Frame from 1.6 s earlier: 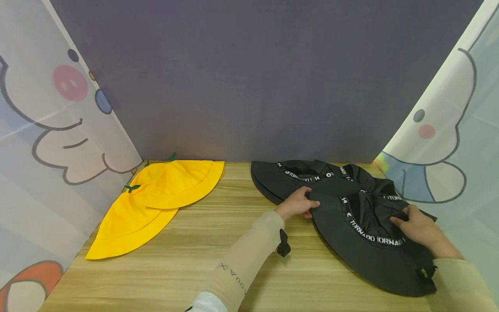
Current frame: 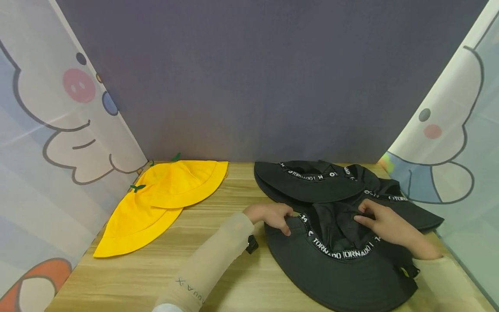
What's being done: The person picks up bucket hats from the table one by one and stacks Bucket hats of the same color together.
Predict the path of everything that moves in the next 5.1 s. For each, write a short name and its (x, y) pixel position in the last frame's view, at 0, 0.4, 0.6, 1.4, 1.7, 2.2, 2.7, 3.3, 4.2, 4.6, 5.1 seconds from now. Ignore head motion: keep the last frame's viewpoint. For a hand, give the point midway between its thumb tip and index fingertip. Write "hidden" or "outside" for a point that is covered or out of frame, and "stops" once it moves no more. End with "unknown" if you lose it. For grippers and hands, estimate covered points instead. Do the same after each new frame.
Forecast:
black bucket hat with white lettering: (339, 257) (309, 258) (296, 255) (258, 238) stops
left hand: (291, 234) (260, 231) (245, 230) (214, 221) (214, 221) (225, 229) (226, 233) stops
right hand: (362, 220) (334, 223) (320, 220) (295, 220) (296, 226) (293, 224) (294, 225) (314, 204) (344, 178) (348, 184) unknown

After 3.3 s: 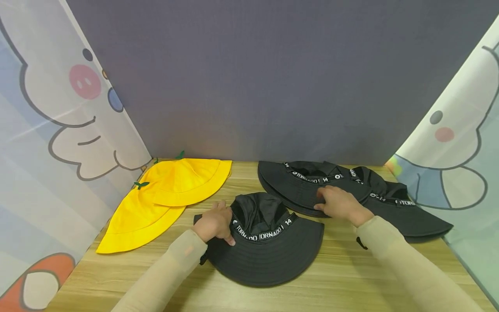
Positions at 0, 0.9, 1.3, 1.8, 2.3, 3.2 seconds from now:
black bucket hat with white lettering: (312, 185) (312, 186) (315, 188) hidden hidden (330, 196)
left hand: (229, 233) (229, 234) (229, 234) (229, 234) (234, 222) (277, 172)
right hand: (319, 206) (350, 180) (354, 187) unknown

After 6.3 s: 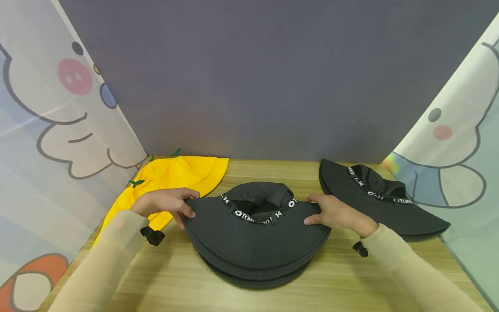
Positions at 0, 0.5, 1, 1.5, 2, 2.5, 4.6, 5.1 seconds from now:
black bucket hat with white lettering: hidden (256, 234) (257, 236) (264, 231) (269, 226) (269, 225) (262, 230) (262, 230)

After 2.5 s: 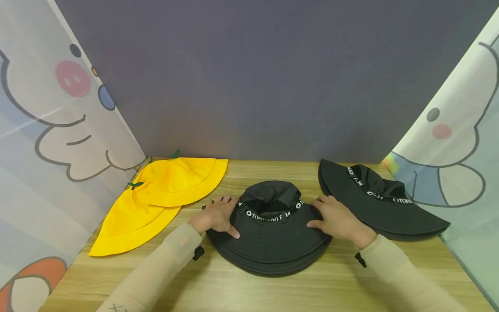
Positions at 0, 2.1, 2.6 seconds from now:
left hand: (237, 220) (226, 222) (266, 197)

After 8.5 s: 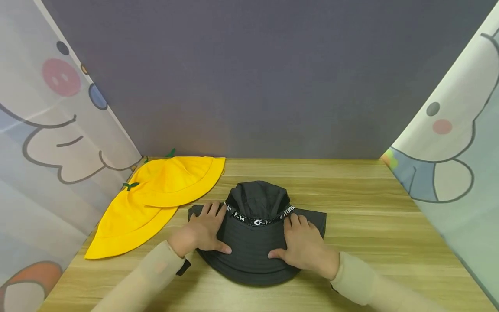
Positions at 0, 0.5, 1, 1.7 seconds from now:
black bucket hat with white lettering: (257, 231) (267, 226) (279, 217) (300, 206)
left hand: (225, 231) (238, 229) (254, 222) (246, 196)
right hand: (278, 241) (290, 236) (293, 229) (311, 219)

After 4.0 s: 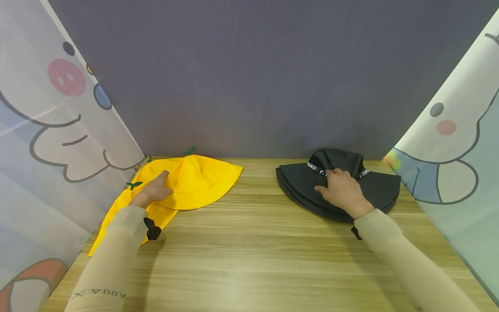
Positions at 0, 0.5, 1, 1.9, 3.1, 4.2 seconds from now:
yellow bucket hat with green sprout: (197, 181) (207, 183) (214, 184) (231, 191) (267, 237) (267, 238)
left hand: (164, 183) (173, 183) (179, 183) (198, 185) (232, 231) (252, 253)
right hand: (324, 183) (285, 177) (261, 178) (262, 186) (304, 233) (287, 253)

